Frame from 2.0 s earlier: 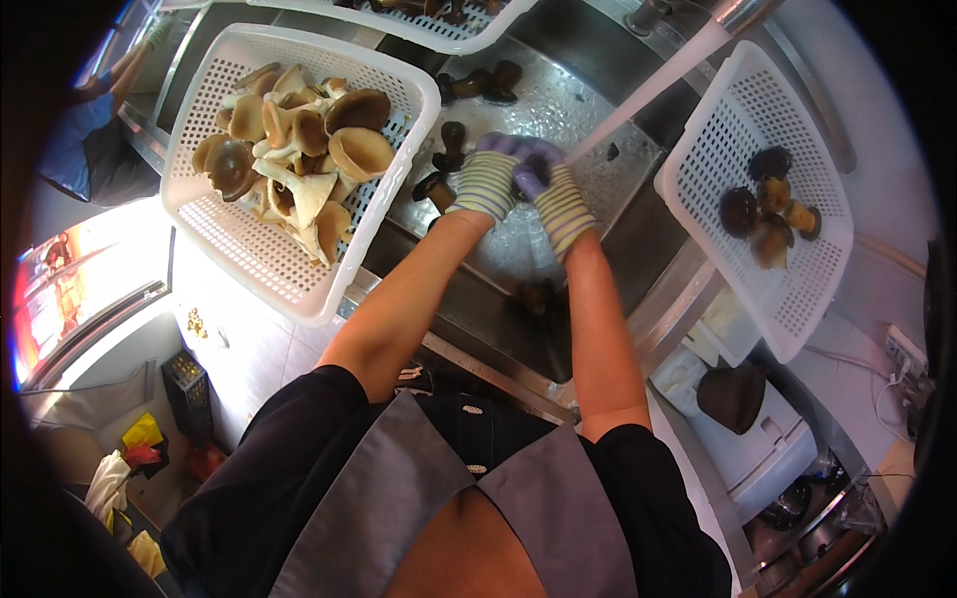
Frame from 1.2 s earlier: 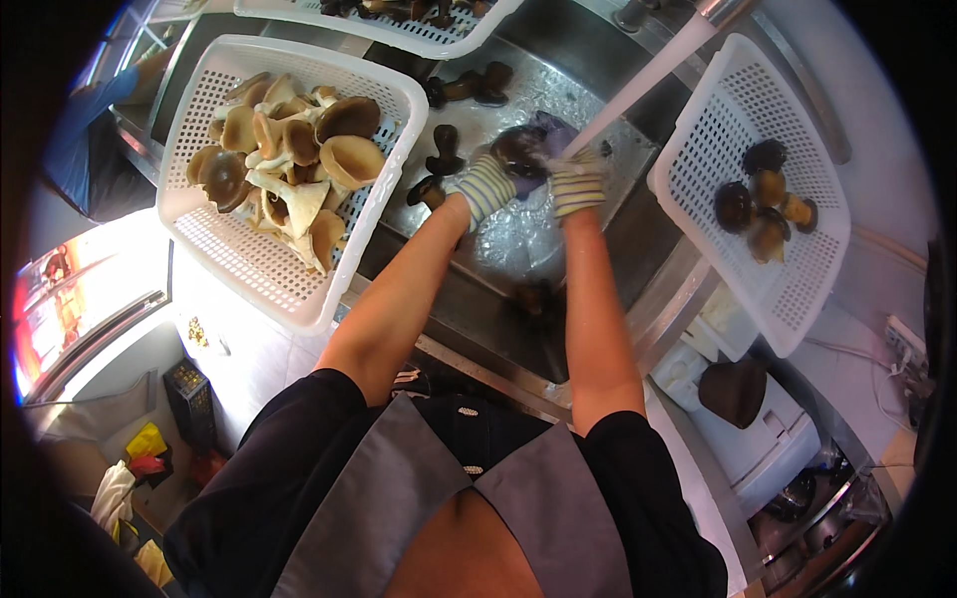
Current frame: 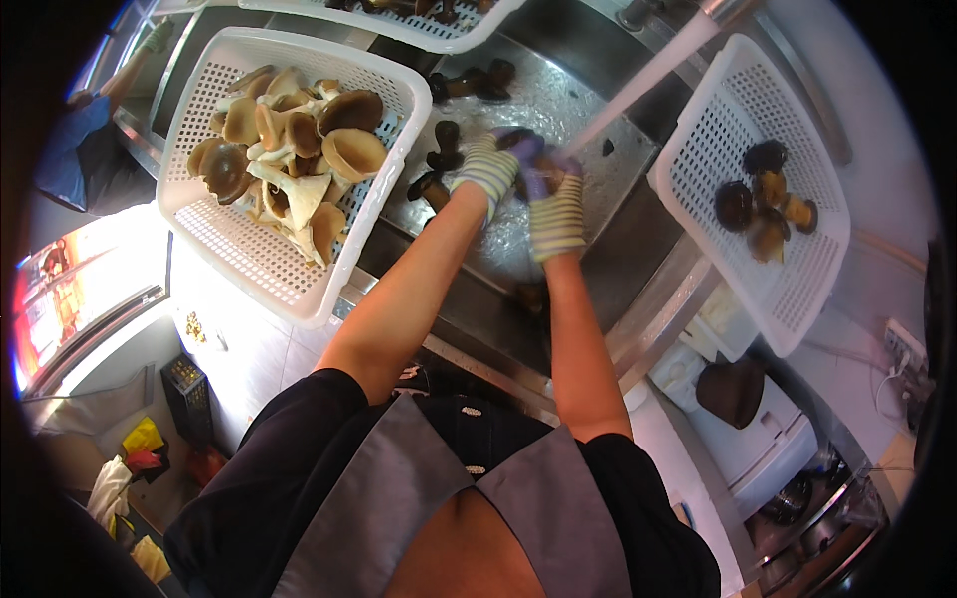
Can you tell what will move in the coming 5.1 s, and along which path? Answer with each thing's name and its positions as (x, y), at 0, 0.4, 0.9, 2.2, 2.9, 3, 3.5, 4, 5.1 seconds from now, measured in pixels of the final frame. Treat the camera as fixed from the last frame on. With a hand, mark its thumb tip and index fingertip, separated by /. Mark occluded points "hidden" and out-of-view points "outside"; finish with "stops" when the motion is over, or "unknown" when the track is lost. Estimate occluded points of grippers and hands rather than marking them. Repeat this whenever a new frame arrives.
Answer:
dark-capped mushroom with a thick yellow-brown stem: (529, 161) (531, 181) (523, 165) (523, 190) (740, 243) (737, 239) (741, 249) stops
mushroom with a round dark brown cap: (438, 230) (438, 230) (438, 230) (438, 230) (443, 231) (444, 232) (506, 213) (539, 168) (531, 155)
left hand: (537, 145)/(528, 133) (534, 150)/(533, 144) (515, 123)/(529, 125) (541, 119)/(554, 152) (457, 192)/(442, 177) (454, 200)/(441, 187) (508, 209)/(508, 204) (537, 168)/(533, 154) (534, 180)/(530, 153)
right hand: (546, 156)/(549, 149) (562, 162)/(554, 153) (531, 169)/(537, 156) (542, 191)/(561, 182) (742, 263)/(749, 249) (742, 262)/(749, 248) (590, 232)/(590, 215) (543, 143)/(536, 145) (544, 147)/(541, 150)

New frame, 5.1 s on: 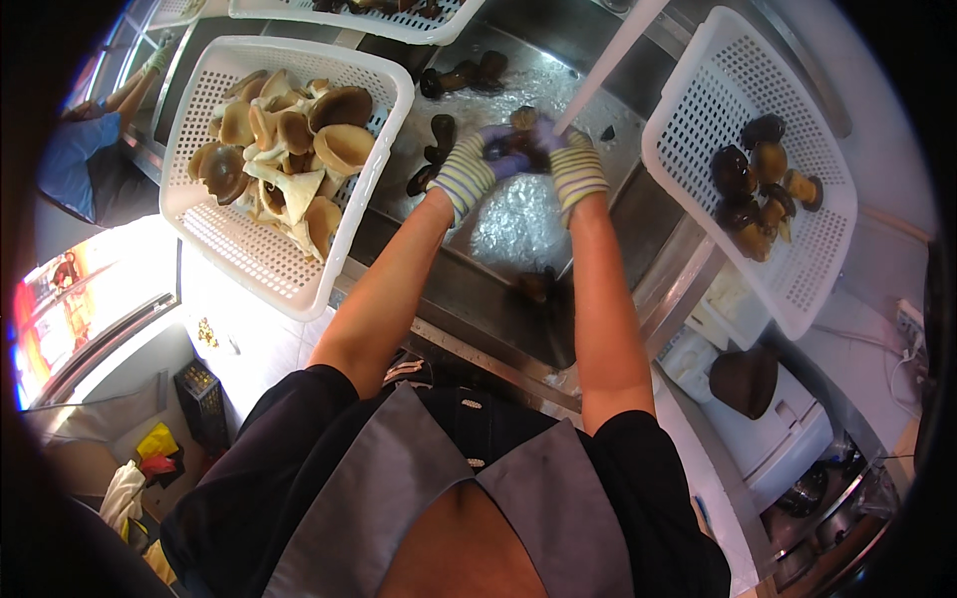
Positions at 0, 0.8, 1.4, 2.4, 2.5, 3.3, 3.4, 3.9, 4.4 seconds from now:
mushroom with a round dark brown cap: (519, 139) (518, 152) (526, 144) (520, 150) (519, 160) (526, 146) (533, 143) (523, 165) (797, 152)
left hand: (528, 166)/(523, 140) (514, 114)/(511, 126) (513, 112)/(517, 132) (529, 173)/(524, 142) (529, 189)/(531, 157) (515, 124)/(529, 130) (514, 122)/(524, 118) (513, 128)/(524, 134) (500, 120)/(510, 127)
right hand: (536, 132)/(534, 136) (546, 125)/(537, 120) (543, 134)/(539, 126) (528, 141)/(528, 135) (523, 138)/(530, 131) (532, 153)/(534, 143) (551, 149)/(540, 135) (518, 197)/(546, 152) (796, 163)/(811, 161)

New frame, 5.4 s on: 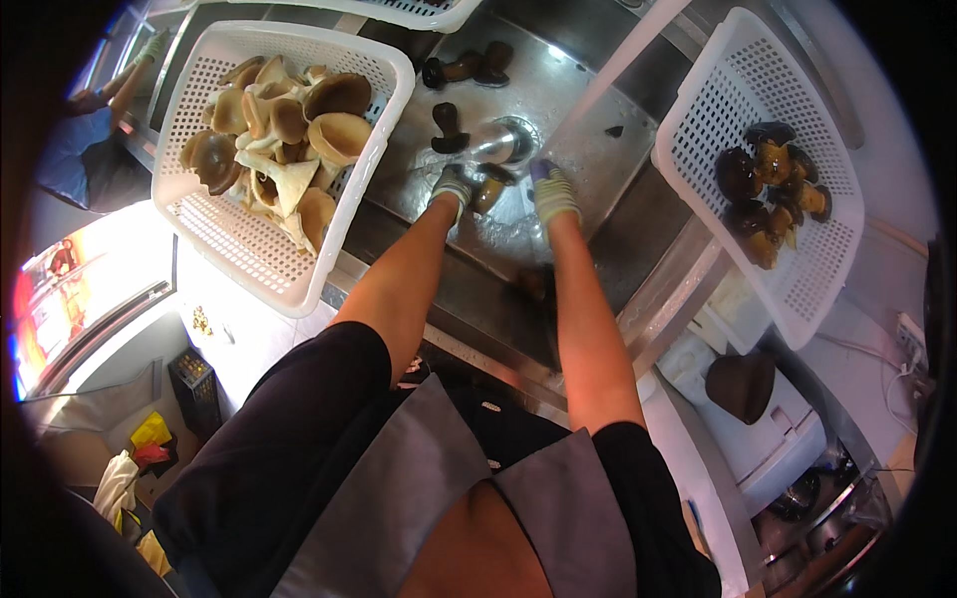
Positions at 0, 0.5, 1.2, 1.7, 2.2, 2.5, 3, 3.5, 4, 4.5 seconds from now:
large dark-capped mushroom with a yellow-brown stem: (490, 187) (521, 149) (532, 157) (531, 142) (522, 145) (535, 141) (528, 154) (517, 129) (528, 147) (508, 134)
left hand: (478, 183)/(473, 177) (504, 120)/(511, 125) (533, 147)/(534, 136) (543, 174)/(549, 135) (518, 130)/(511, 123) (531, 135)/(517, 125) (524, 124)/(524, 120) (496, 90)/(516, 106) (509, 99)/(526, 108) (510, 115)/(529, 118)
right hand: (534, 164)/(535, 166) (509, 149)/(521, 133) (575, 138)/(562, 140) (565, 131)/(556, 130) (541, 122)/(539, 121) (562, 115)/(549, 112) (540, 117)/(535, 121) (546, 112)/(543, 117) (538, 135)/(525, 140) (535, 147)/(534, 145)

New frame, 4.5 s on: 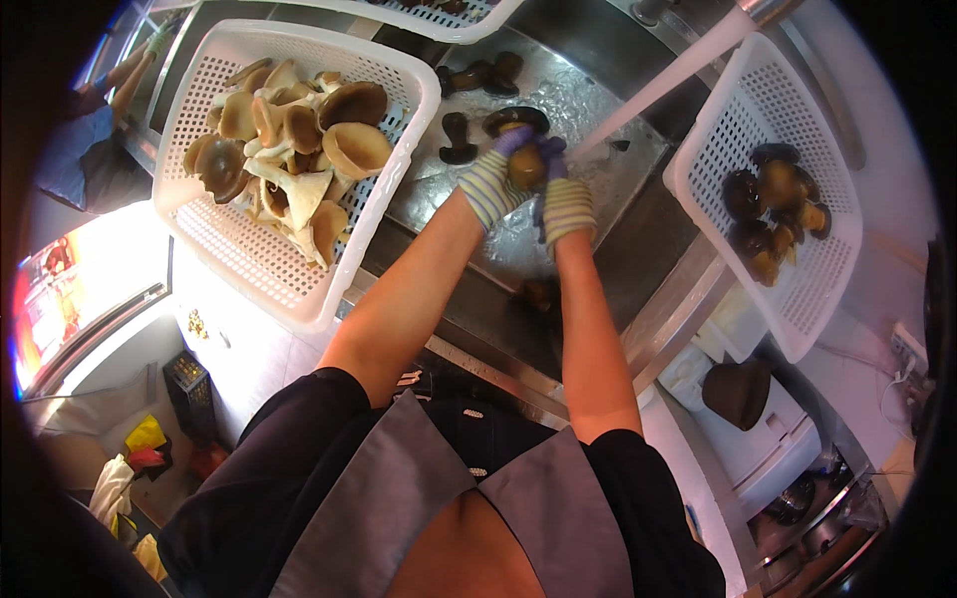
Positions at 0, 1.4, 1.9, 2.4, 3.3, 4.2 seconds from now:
large dark-capped mushroom with a yellow-brown stem: (520, 148) (523, 167) (554, 163) (576, 165) (603, 149) (782, 231)
left hand: (524, 130)/(541, 133) (542, 201)/(546, 175) (561, 192)/(535, 153) (574, 221)/(570, 153) (501, 114)/(539, 121) (531, 142)/(549, 149)
right hand: (547, 162)/(544, 160) (561, 141)/(542, 134) (553, 133)/(565, 115) (600, 126)/(583, 125) (583, 161)/(627, 110) (768, 231)/(792, 208)

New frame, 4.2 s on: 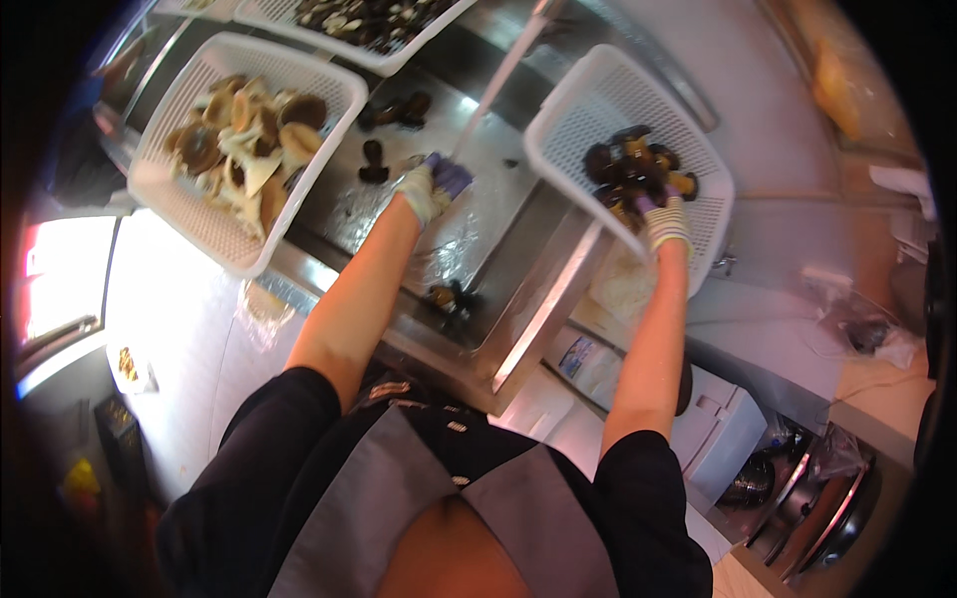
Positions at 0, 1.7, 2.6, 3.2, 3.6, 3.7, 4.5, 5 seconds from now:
dark-capped mushroom with a short orange-brown stem: (447, 296) (489, 155) (467, 152) (454, 177) (440, 178) (449, 177) (441, 164) (457, 165)
left hand: (432, 156)/(445, 160) (488, 156)/(483, 158) (490, 162)/(460, 140) (466, 182)/(468, 173) (450, 191)/(450, 179) (451, 190)/(451, 175) (442, 154)/(436, 152) (440, 153)/(445, 159)
right hand: (637, 199)/(658, 180) (473, 171)/(470, 161) (486, 146)/(476, 147) (447, 154)/(449, 154) (440, 158)/(441, 156) (445, 153)/(444, 153) (457, 141)/(450, 151) (431, 157)/(442, 149)

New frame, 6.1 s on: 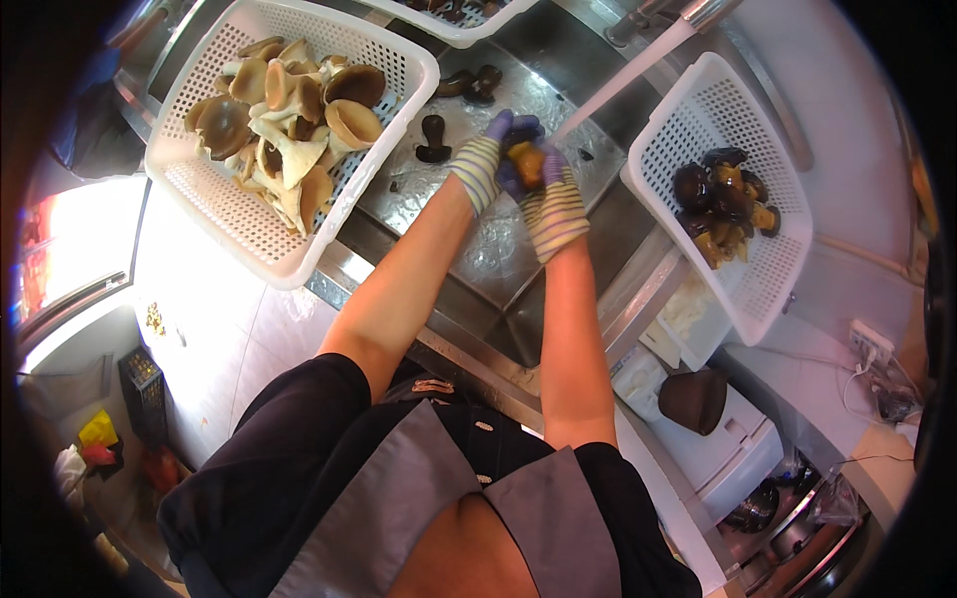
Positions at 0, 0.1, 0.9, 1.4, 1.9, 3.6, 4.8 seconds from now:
dark-capped mushroom with a short orange-brown stem: (525, 155) (546, 156) (538, 164) (769, 200) (761, 216) stops
small dark mushroom with a bulbous stem: (432, 139) (432, 139) (432, 139) (432, 139) (428, 136) (517, 162) (509, 168)
left hand: (519, 119)/(538, 131) (537, 126)/(544, 129) (542, 142)/(543, 137) (489, 112)/(500, 126) (448, 140)/(419, 139) (525, 175)/(528, 162) (514, 146)/(504, 107)
right hand: (546, 146)/(537, 143) (532, 148)/(541, 143) (523, 169)/(536, 149) (759, 196)/(768, 193) (773, 222)/(782, 215) (516, 139)/(518, 132) (532, 147)/(521, 142)

